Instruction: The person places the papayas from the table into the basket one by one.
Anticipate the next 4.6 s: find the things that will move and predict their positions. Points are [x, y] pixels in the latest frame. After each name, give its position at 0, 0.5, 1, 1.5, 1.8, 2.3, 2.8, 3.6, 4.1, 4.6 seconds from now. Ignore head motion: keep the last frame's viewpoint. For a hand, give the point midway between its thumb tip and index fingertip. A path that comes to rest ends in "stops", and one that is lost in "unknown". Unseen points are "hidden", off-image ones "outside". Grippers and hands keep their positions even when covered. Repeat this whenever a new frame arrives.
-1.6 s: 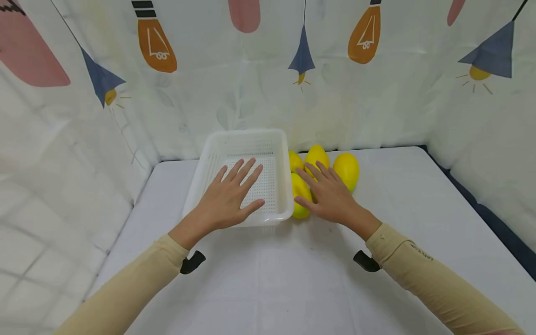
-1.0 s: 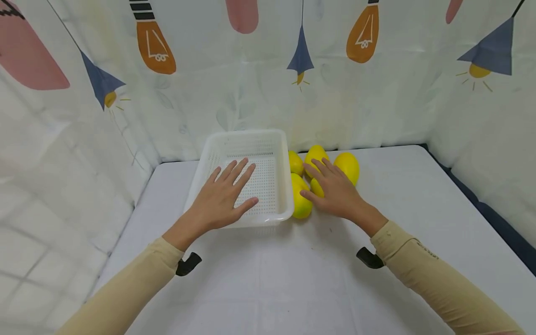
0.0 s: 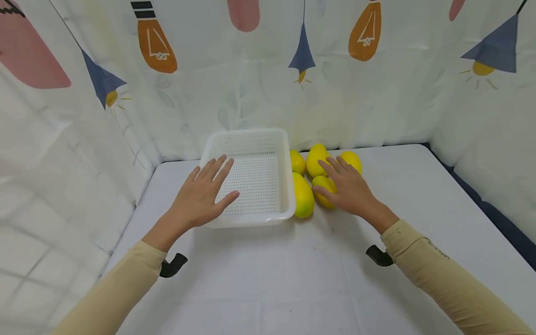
right hand: [311, 175] [317, 172] [325, 169] [328, 169] [331, 169] [338, 166] [342, 166] [347, 167] [350, 168] [351, 167]

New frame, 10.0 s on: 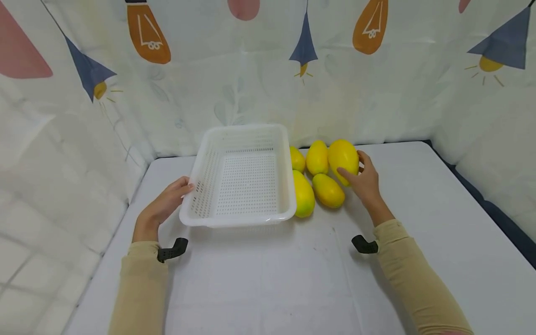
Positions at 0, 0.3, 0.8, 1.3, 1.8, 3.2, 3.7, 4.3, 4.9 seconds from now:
large yellow papaya: [343, 162] [342, 161] [339, 159] [335, 158] [331, 158] [319, 155] [315, 154] [310, 154] [304, 157]
right hand: [343, 158] [342, 157] [338, 155] [335, 154] [330, 154] [318, 153] [314, 152] [309, 152] [304, 154]

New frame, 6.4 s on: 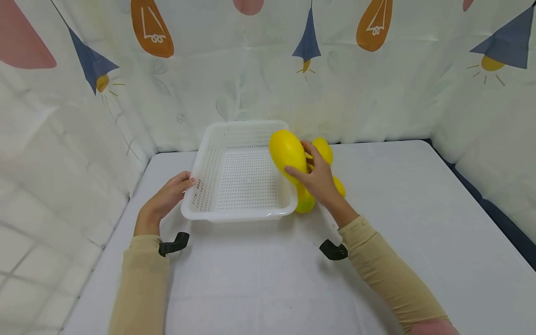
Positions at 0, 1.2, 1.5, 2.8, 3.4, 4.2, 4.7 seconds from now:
large yellow papaya: [288, 155] [259, 191] stops
right hand: [285, 153] [276, 162] [282, 161] [302, 159] [309, 162] [315, 165] [317, 167]

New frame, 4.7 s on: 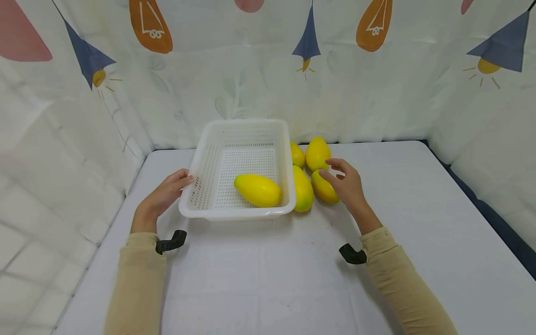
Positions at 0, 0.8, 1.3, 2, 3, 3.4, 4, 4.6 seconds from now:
right hand: [316, 166] [319, 169] [319, 173] [320, 179] [321, 180] [320, 177] [320, 174] [318, 171]

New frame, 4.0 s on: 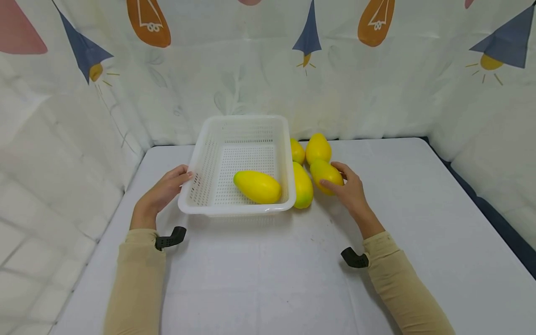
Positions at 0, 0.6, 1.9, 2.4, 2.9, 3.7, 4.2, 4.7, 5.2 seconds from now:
small yellow papaya: [326, 177] [325, 174] [319, 170] [317, 168] [315, 166] [310, 164] [306, 163] stops
right hand: [320, 171] [318, 168] [312, 165] [310, 162] [308, 161] [303, 158] [300, 157] [297, 156] [296, 155]

